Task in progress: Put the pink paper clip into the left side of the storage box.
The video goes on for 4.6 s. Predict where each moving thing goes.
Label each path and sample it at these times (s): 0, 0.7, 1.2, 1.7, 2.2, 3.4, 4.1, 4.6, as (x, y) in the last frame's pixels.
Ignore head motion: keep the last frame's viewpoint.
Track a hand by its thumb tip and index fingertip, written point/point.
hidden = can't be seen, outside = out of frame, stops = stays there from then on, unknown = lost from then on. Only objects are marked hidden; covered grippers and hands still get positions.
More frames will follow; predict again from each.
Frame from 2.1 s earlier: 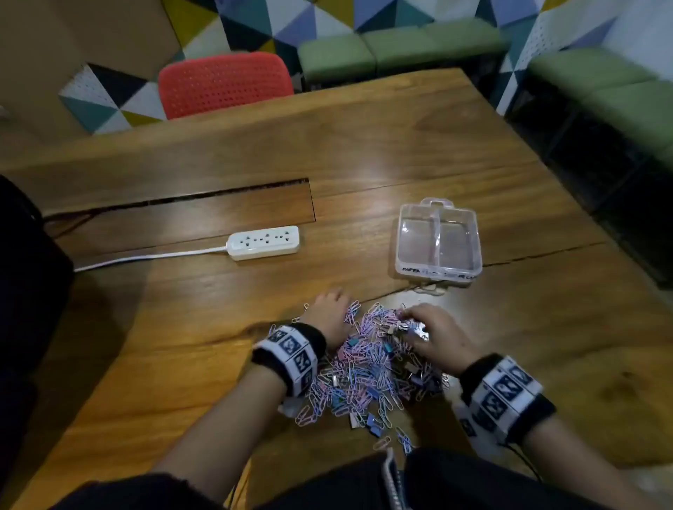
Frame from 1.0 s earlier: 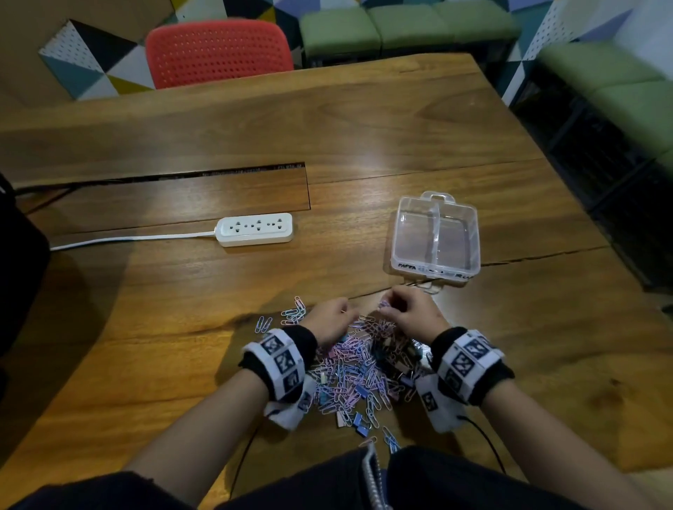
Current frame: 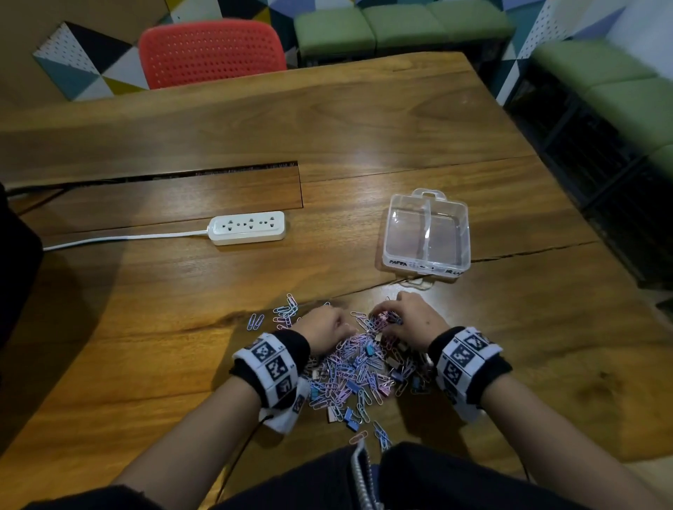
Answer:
clear plastic storage box: (427, 236) (428, 231) (411, 243) stops
small bunch of pink paper clips: hidden (400, 233) (404, 249) (383, 258) stops
left hand: (357, 324)/(346, 331) (402, 225)/(405, 228) (397, 260)/(400, 262) (391, 287)/(399, 284) (397, 316)/(397, 312) (342, 320)/(352, 332) (357, 334)/(344, 338) (340, 324)/(344, 333)
right hand: (378, 324)/(368, 309) (414, 267)/(420, 274) (410, 233)/(407, 234) (413, 251)/(410, 245) (426, 319)/(420, 309) (418, 315)/(407, 313) (375, 350)/(378, 336) (399, 330)/(404, 334)

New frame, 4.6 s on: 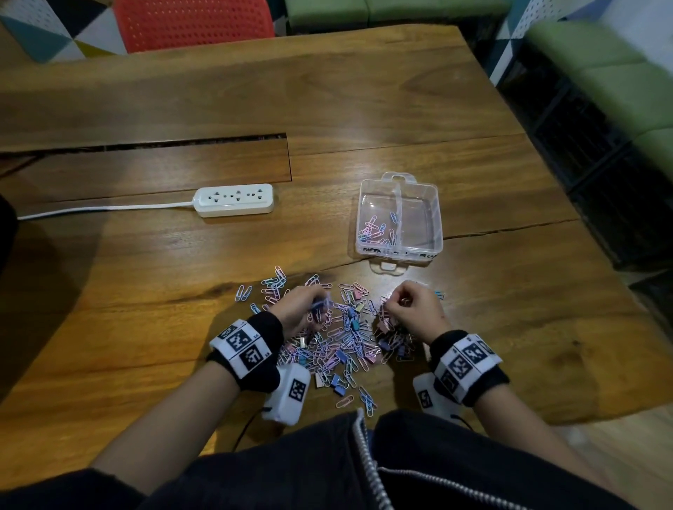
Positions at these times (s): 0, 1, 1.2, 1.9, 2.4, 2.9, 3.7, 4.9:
heap of pastel paper clips: (336, 334) (310, 316) (299, 316) (320, 337) (304, 319) (312, 328) stops
left hand: (328, 294)/(332, 303) (363, 343)/(338, 297) (358, 333)/(344, 309) (317, 315)/(315, 309) (342, 359)/(339, 324) (348, 329)/(335, 325) (331, 318)/(341, 331) (344, 289)/(336, 304)
right hand: (386, 300)/(390, 303) (361, 337)/(377, 317) (350, 342)/(374, 313) (379, 318)/(392, 320) (382, 332)/(376, 317) (353, 373)/(371, 370) (347, 365)/(369, 371) (379, 233)/(384, 244)

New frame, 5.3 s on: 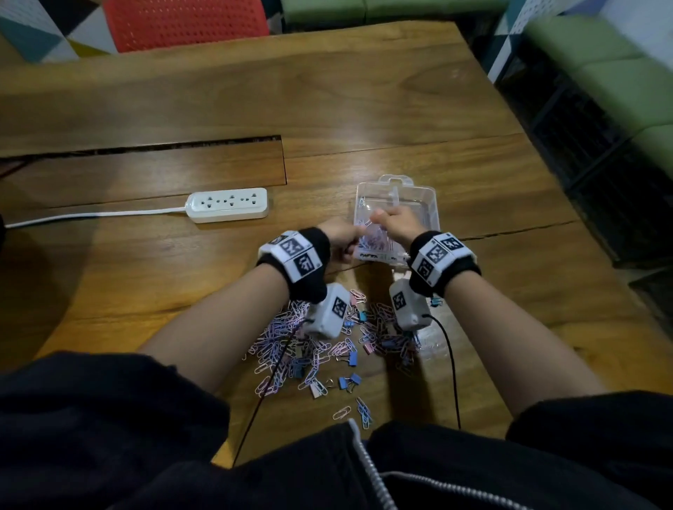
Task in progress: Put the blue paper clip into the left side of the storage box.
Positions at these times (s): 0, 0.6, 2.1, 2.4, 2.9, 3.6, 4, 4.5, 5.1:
left hand: (365, 232)/(364, 240) (384, 234)/(391, 220) (350, 324)/(342, 311) (355, 321)/(344, 309) (346, 323)/(337, 318) (372, 292)/(368, 301) (387, 315)/(385, 299) (380, 294)/(388, 289) (389, 295)/(379, 299)
right hand: (376, 213)/(370, 220) (431, 303)/(436, 287) (437, 316)/(431, 303) (442, 316)/(442, 298) (440, 334)/(434, 323) (410, 331)/(421, 332) (406, 338)/(409, 339) (419, 322)/(424, 326) (428, 300)/(411, 304)

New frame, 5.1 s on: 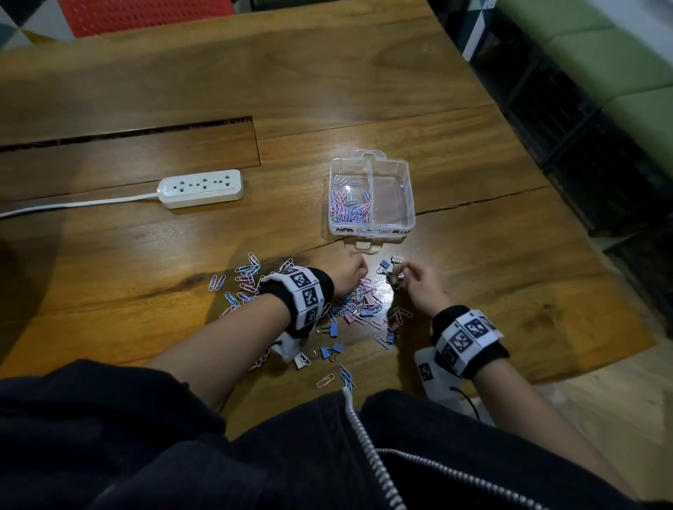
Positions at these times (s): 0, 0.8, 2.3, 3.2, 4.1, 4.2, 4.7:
left hand: (367, 266)/(358, 272) (359, 269)/(353, 272) (365, 382)/(358, 359) (351, 372)/(345, 354) (364, 277)/(356, 292) (371, 292)/(350, 296) (363, 310)/(356, 304)
right hand: (404, 269)/(388, 274) (378, 292)/(373, 287) (407, 295)/(403, 292) (409, 311)/(401, 318) (383, 315)/(380, 307) (379, 316)/(385, 310) (394, 294)/(382, 299)

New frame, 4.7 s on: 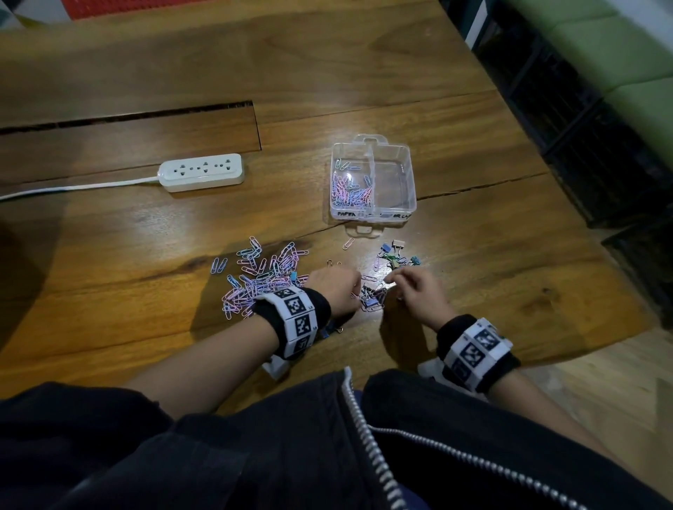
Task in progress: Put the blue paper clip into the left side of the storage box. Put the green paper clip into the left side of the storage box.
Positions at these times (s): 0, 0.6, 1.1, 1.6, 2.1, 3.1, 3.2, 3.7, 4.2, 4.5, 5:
left hand: (364, 293)/(357, 287) (345, 251)/(346, 256) (362, 263)/(360, 280) (355, 272)/(350, 272) (363, 289)/(348, 279) (375, 308)/(373, 300) (373, 303)/(373, 296) (368, 302)/(351, 294) (353, 223)/(352, 239) (357, 162)/(362, 171) (367, 214)/(375, 211)
right hand: (395, 276)/(383, 282) (378, 298)/(379, 285) (395, 286)/(393, 290) (400, 273)/(403, 285) (388, 292)/(395, 286) (409, 270)/(401, 276) (392, 284)/(397, 288) (384, 301)/(385, 301) (382, 198)/(384, 204) (358, 156)/(350, 167) (417, 259)/(415, 247)

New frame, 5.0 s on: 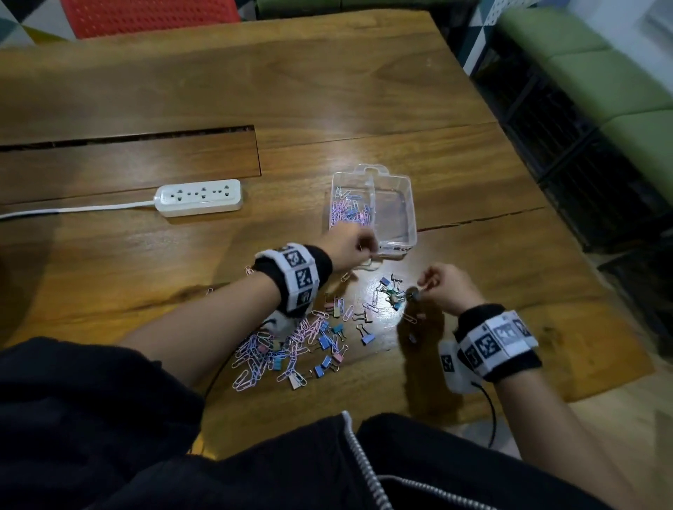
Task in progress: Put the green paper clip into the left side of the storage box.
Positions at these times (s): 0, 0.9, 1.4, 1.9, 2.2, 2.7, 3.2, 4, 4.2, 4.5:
teal binder clip: (413, 292) (418, 278) (420, 272) stops
left hand: (367, 249)/(374, 244) (365, 295)/(366, 291) (367, 276)/(376, 285) (386, 289)/(387, 281) (382, 288)/(388, 278) (389, 292)/(381, 289) (339, 277)/(342, 273) (338, 306)/(338, 297) (345, 303)/(341, 304) (339, 284)/(333, 281)
right hand: (417, 296)/(415, 282) (444, 300)/(438, 293) (414, 308)/(415, 298) (422, 305)/(410, 296) (421, 298)/(401, 287) (428, 294)/(416, 293) (391, 306)/(396, 297) (368, 310)/(374, 306) (376, 290)/(382, 293) (367, 277)/(374, 275)

